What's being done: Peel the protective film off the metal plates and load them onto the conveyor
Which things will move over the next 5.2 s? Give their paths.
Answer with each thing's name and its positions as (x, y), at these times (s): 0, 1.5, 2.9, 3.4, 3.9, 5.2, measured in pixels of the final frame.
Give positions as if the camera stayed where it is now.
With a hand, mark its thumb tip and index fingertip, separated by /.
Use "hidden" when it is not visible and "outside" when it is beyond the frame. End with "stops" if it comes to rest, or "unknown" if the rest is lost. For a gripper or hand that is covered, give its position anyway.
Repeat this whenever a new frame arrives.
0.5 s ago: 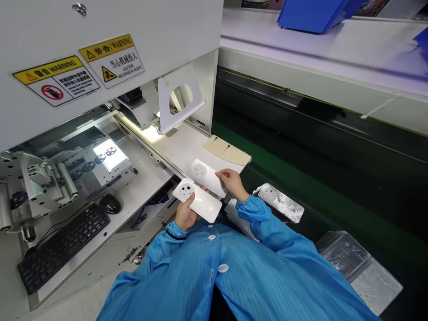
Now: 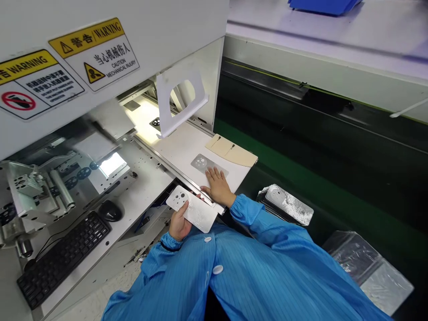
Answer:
metal plate with camera cutouts: (209, 167) (202, 153) stops
bunch of whitish protective films: (192, 209) (190, 212) (276, 237) (252, 222) (251, 221) (265, 232)
left hand: (189, 199)/(191, 190) (188, 203)/(190, 193) (253, 228)/(251, 210) (243, 234)/(241, 224) (239, 234)/(238, 224) (255, 265)/(268, 245)
right hand: (200, 185)/(205, 172) (196, 171)/(201, 159) (293, 219)/(295, 207) (256, 236)/(261, 219) (255, 227)/(260, 221) (284, 229)/(269, 212)

